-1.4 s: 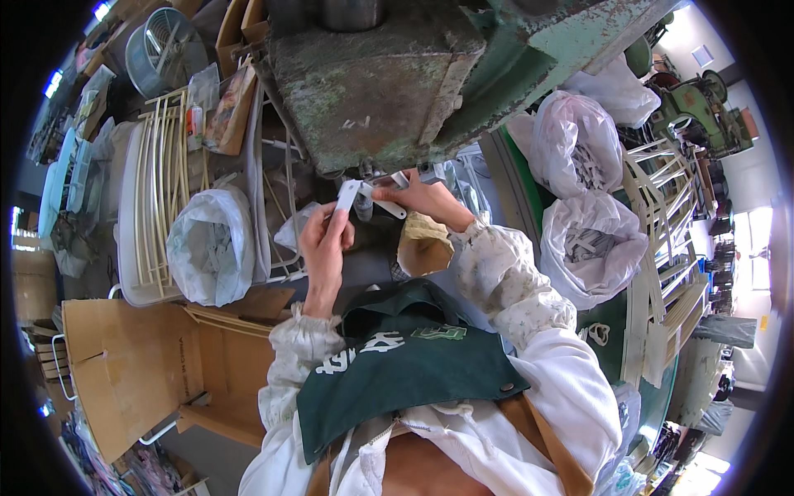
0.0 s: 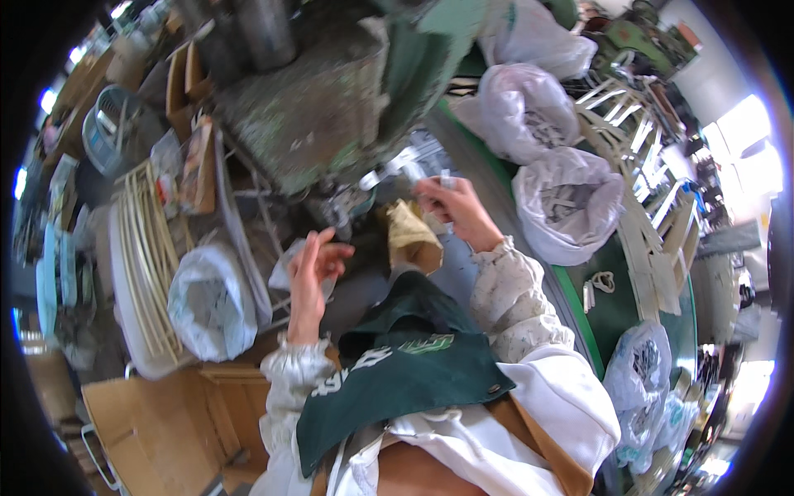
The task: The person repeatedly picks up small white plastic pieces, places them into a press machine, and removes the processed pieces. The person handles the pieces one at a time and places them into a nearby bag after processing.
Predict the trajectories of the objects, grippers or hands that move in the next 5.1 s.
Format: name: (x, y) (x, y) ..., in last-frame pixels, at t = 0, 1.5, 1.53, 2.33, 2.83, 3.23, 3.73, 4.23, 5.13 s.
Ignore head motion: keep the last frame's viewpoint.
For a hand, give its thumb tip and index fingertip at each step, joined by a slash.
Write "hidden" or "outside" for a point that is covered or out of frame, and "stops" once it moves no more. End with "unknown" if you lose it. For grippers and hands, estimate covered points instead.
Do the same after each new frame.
bunch of white plastic strips: hidden hidden hidden (213, 311) (392, 334) (398, 336) (383, 314) (356, 300) (358, 274)
white plastic strip: hidden hidden hidden hidden hidden hidden (384, 303) (359, 287) (363, 249)
left hand: (312, 238)/(333, 238) (245, 300)/(220, 303) (248, 300)/(223, 300) (195, 294)/(201, 293) (391, 315)/(392, 321) (416, 342)/(407, 319) (377, 299)/(384, 290) (351, 287)/(358, 272) (358, 257)/(363, 243)
right hand: (429, 180)/(424, 188) (379, 184)/(375, 180) (382, 183)/(378, 179) (377, 188)/(373, 185) (364, 183)/(361, 181) (361, 184)/(359, 182) (354, 170)/(351, 164) (349, 191)/(346, 179) (371, 242)/(363, 233)

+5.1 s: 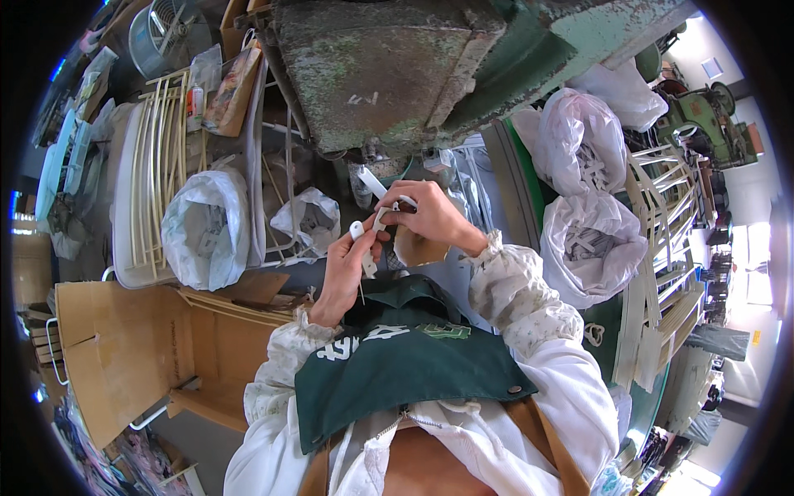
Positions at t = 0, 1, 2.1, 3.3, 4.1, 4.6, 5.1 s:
white plastic strip: (376, 187) (378, 196) (482, 174) hidden hidden hidden hidden
bunch of white plastic strips: (363, 249) (330, 226) (317, 285) (375, 296) (357, 278) (353, 251) (364, 258)
white plastic strip: (377, 226) (353, 188) (477, 162) hidden hidden hidden hidden
left hand: (370, 232)/(378, 218) (346, 198)/(351, 210) (317, 245)/(336, 255) (372, 273)/(394, 275) (352, 251)/(359, 254) (344, 222)/(355, 220) (364, 228)/(378, 228)
right hand: (388, 221)/(383, 209) (380, 200)/(381, 213) (480, 158)/(466, 165) (403, 157)/(404, 152) (380, 155)/(383, 148) (356, 169)/(363, 169) (393, 202)/(383, 191)

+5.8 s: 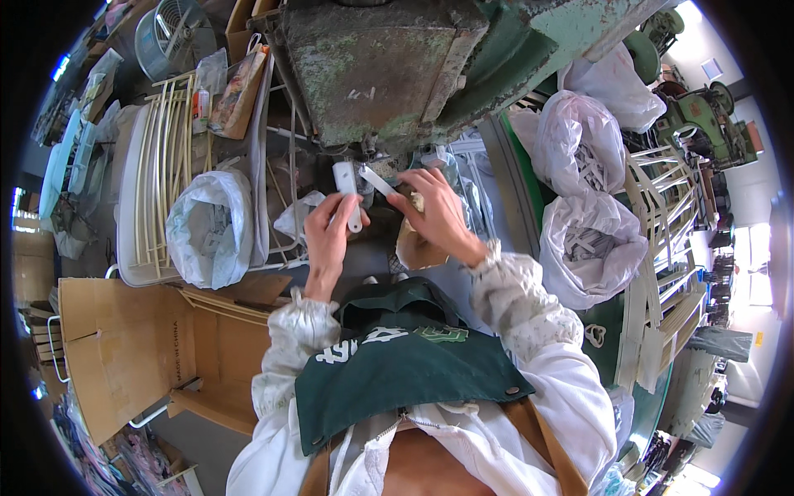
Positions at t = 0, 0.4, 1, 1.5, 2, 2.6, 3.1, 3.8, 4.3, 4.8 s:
bunch of white plastic strips: (350, 205) (341, 233) (330, 236) (326, 275) (358, 307) (380, 303) (387, 302) (432, 261) (391, 226) (352, 195)
white plastic strip: (381, 185) (380, 187) (381, 188) (471, 193) hidden hidden hidden hidden hidden hidden
white plastic strip: (344, 186) (357, 188) (353, 185) (464, 183) hidden hidden hidden hidden hidden hidden
white plastic strip: hidden hidden hidden hidden hidden hidden hidden (535, 235) (405, 223) (381, 196)
left hand: (350, 195)/(362, 201) (357, 189)/(365, 198) (348, 193)/(353, 199) (326, 240)/(339, 226) (359, 309)/(376, 283) (385, 304)/(400, 284) (394, 299)/(407, 280) (452, 250)/(457, 250) (413, 213)/(419, 218) (375, 173)/(383, 185)
right hand: (398, 184)/(407, 179) (382, 193)/(383, 208) (386, 194)/(387, 211) (474, 174)/(463, 180) (591, 250)/(588, 241) (581, 240)/(579, 228) (559, 244)/(560, 232) (549, 236)/(536, 228) (423, 226)/(416, 234) (385, 162)/(389, 151)

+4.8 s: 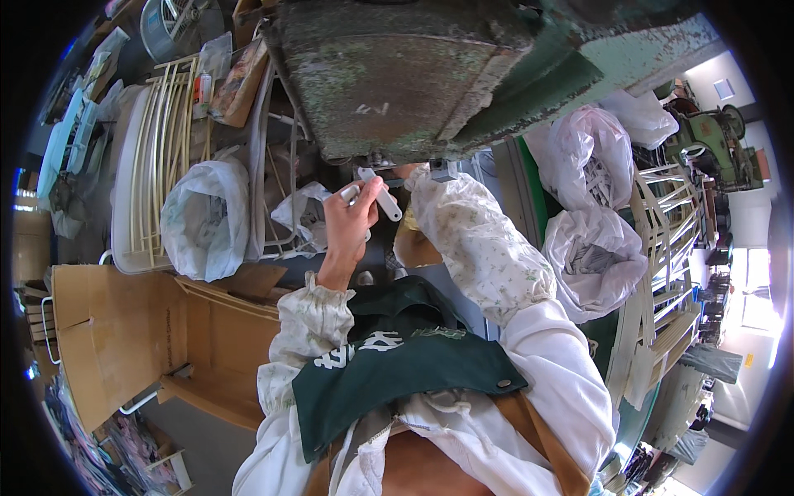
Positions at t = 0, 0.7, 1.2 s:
bunch of white plastic strips: (352, 198) (370, 287) (358, 276)
left hand: (377, 177)/(385, 189) (366, 278)/(387, 267) (358, 263)/(365, 258)

